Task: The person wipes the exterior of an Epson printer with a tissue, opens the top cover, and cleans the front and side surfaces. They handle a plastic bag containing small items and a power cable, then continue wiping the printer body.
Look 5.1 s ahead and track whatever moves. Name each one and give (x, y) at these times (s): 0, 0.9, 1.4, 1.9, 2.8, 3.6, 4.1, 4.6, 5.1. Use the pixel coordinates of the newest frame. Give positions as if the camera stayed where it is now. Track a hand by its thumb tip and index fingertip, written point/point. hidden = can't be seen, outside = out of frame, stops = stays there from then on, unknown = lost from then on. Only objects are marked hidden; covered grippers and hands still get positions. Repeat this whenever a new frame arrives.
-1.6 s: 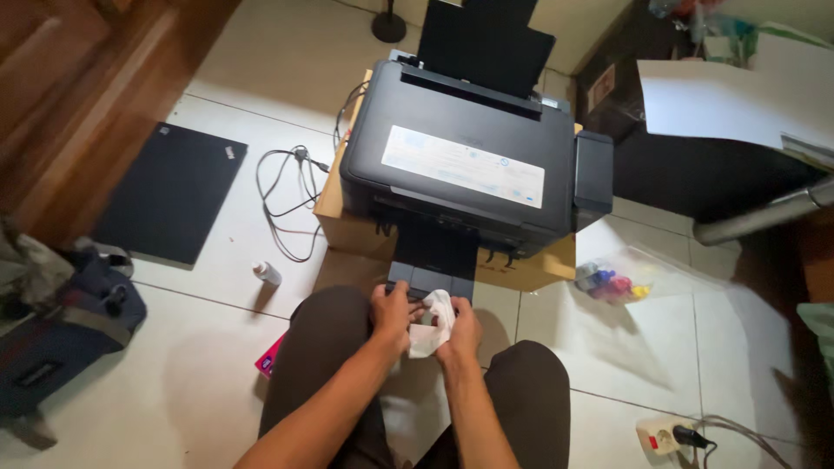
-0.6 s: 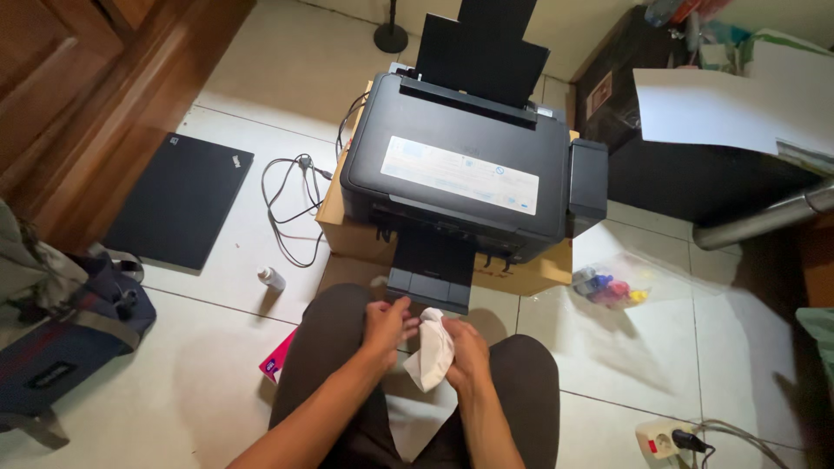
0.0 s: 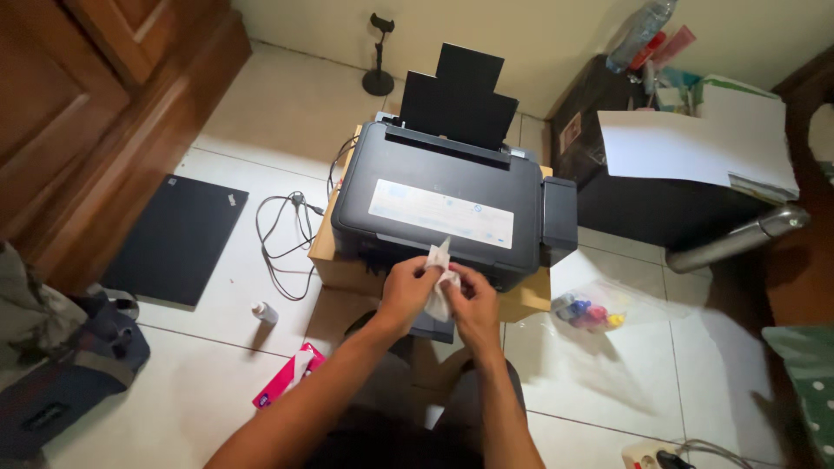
white tissue: (439, 278) (404, 173) (380, 166) (395, 164) (386, 153) (337, 158) (302, 136) (278, 147) (254, 163)
black USB cable: (267, 261) (267, 261) (267, 261) (336, 210) (316, 216) (325, 197) (324, 188) (299, 196) (283, 199)
left hand: (441, 268)/(444, 267) (292, 207)/(294, 203) (328, 157)/(319, 140) (323, 147)/(325, 139) (305, 151)/(301, 151) (289, 146)/(288, 151) (286, 141)/(286, 146) (267, 152)/(272, 160) (252, 176)/(255, 177)
right hand: (448, 282)/(449, 267) (410, 177)/(412, 170) (388, 169)/(390, 162) (398, 166)/(401, 158) (390, 155)/(393, 149) (346, 151)/(343, 151) (305, 144)/(315, 139) (282, 147)/(282, 141) (261, 165)/(254, 162)

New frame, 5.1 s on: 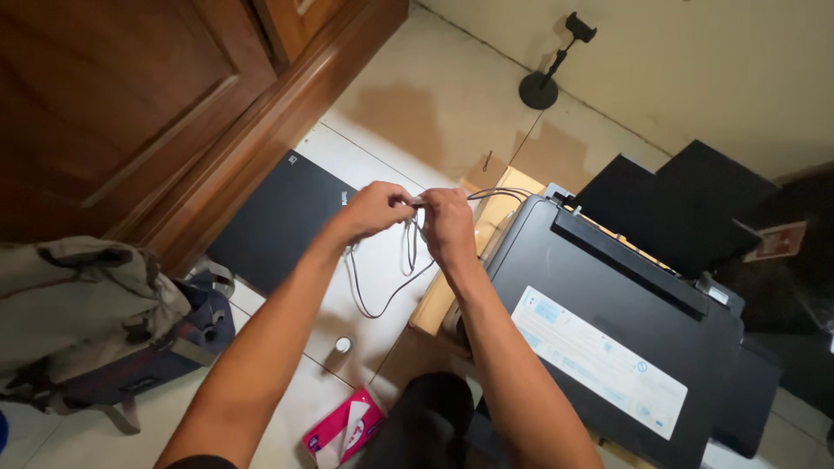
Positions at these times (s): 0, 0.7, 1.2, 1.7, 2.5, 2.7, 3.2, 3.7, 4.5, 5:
white tissue: (421, 202) (392, 250) (367, 314) (335, 413) outside outside outside outside outside outside
black USB cable: (414, 203) (339, 247) (290, 354) outside outside outside outside outside outside outside
left hand: (412, 213)/(413, 210) (304, 255)/(306, 243) (234, 376)/(240, 357) outside outside outside outside outside outside outside
right hand: (427, 206)/(421, 201) (405, 256)/(399, 247) (386, 309)/(383, 302) (346, 407)/(333, 397) outside outside outside outside outside outside

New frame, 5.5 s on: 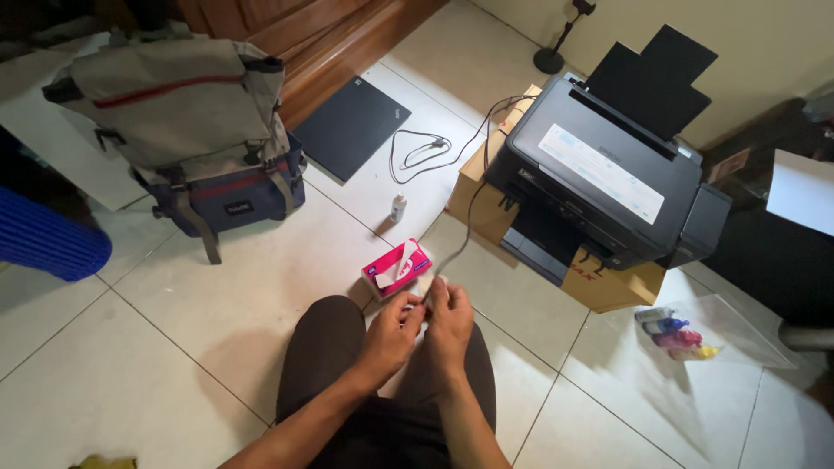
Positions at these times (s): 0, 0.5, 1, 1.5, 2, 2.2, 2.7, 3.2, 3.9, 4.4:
white tissue: (424, 289) (419, 284) (434, 263) (429, 228) (451, 185) (452, 167) (485, 149) (505, 130) (582, 152) (584, 152)
black USB cable: (450, 258) (438, 254) (449, 244) (438, 201) (428, 202) (424, 186) (444, 182) (458, 174) (442, 187) (434, 221)
left hand: (422, 305)/(424, 306) (411, 300)/(413, 296) (404, 308)/(405, 306) (419, 253)/(418, 255) (407, 212)/(405, 226) (395, 201)/(394, 211) (378, 254)/(376, 253) (357, 262)/(359, 264) (405, 211)/(408, 215) (394, 253)/(397, 249)
right hand: (447, 279)/(437, 289) (426, 293)/(413, 282) (435, 266)/(423, 263) (432, 223)/(426, 225) (452, 172)/(447, 169) (452, 152)/(451, 150) (487, 127)/(481, 128) (506, 113)/(498, 116) (564, 132)/(579, 130) (401, 275)/(448, 268)

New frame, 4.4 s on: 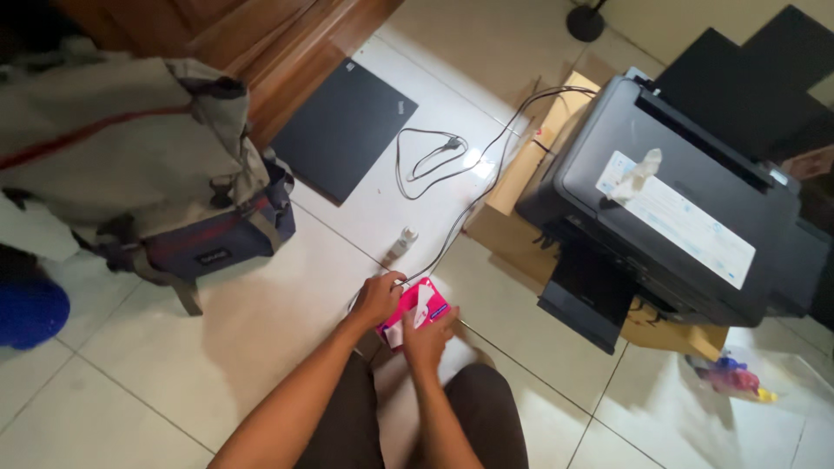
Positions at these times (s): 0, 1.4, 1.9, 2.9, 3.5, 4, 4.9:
pink tissue pack: (416, 311) (271, 319) (171, 337) hidden hidden hidden hidden
left hand: (399, 286)/(403, 278) (286, 363)/(279, 322) (178, 345)/(159, 332) unknown
right hand: (407, 310)/(461, 302) (265, 345)/(290, 268) (190, 356)/(186, 302) unknown

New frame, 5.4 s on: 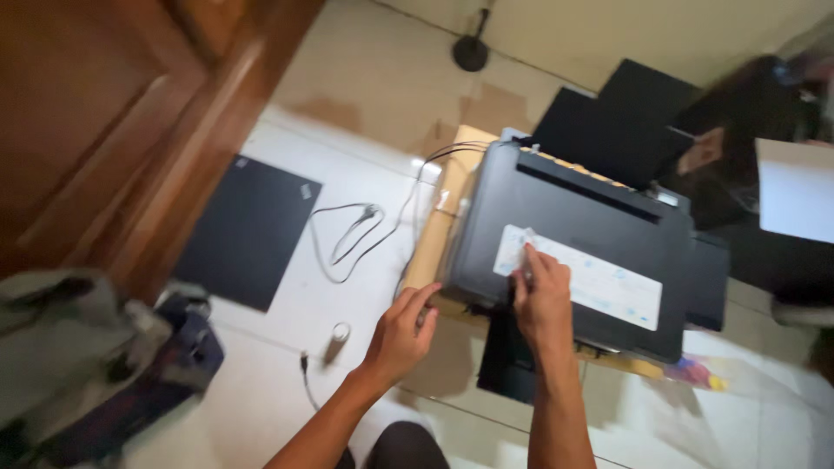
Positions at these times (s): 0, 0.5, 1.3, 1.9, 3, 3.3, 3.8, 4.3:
white tissue: (528, 254) (278, 458) outside hidden hidden hidden hidden hidden
black power cable: (348, 238) (348, 238) (348, 238) (348, 238) (348, 238) (363, 240) (319, 163) (411, 184)
left hand: (432, 314)/(436, 285) outside/(250, 449) outside outside (376, 270)/(379, 257) (371, 257)/(368, 252) (344, 128)/(344, 110) (430, 118)/(449, 90)
right hand: (515, 273)/(526, 243) (277, 450)/(276, 435) outside outside (415, 347)/(413, 343) (414, 336)/(413, 333) (403, 323)/(401, 306) (361, 229)/(399, 202)

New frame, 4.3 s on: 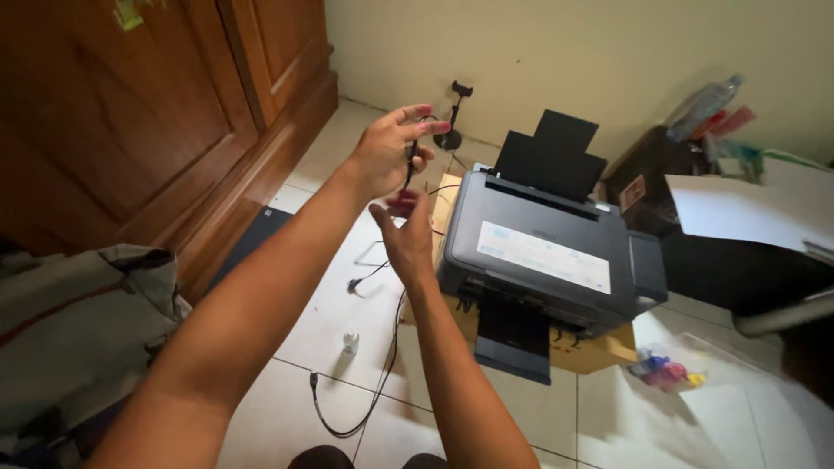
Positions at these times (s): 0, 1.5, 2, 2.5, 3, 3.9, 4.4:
black power cable: (409, 169) (428, 378) (426, 423) (428, 425) (439, 424) outside (471, 416)
yellow and dark gray cloth: outside outside outside outside (424, 463) outside outside
left hand: (420, 123)/(431, 109) outside outside outside (403, 423)/(407, 400) (441, 400)/(446, 392) (466, 359)/(481, 359)
right hand: (374, 209)/(400, 193) (445, 373)/(447, 364) (437, 416)/(441, 395) (433, 402)/(435, 388) (439, 394)/(442, 380) (486, 441)/(465, 421) (518, 420)/(490, 401)

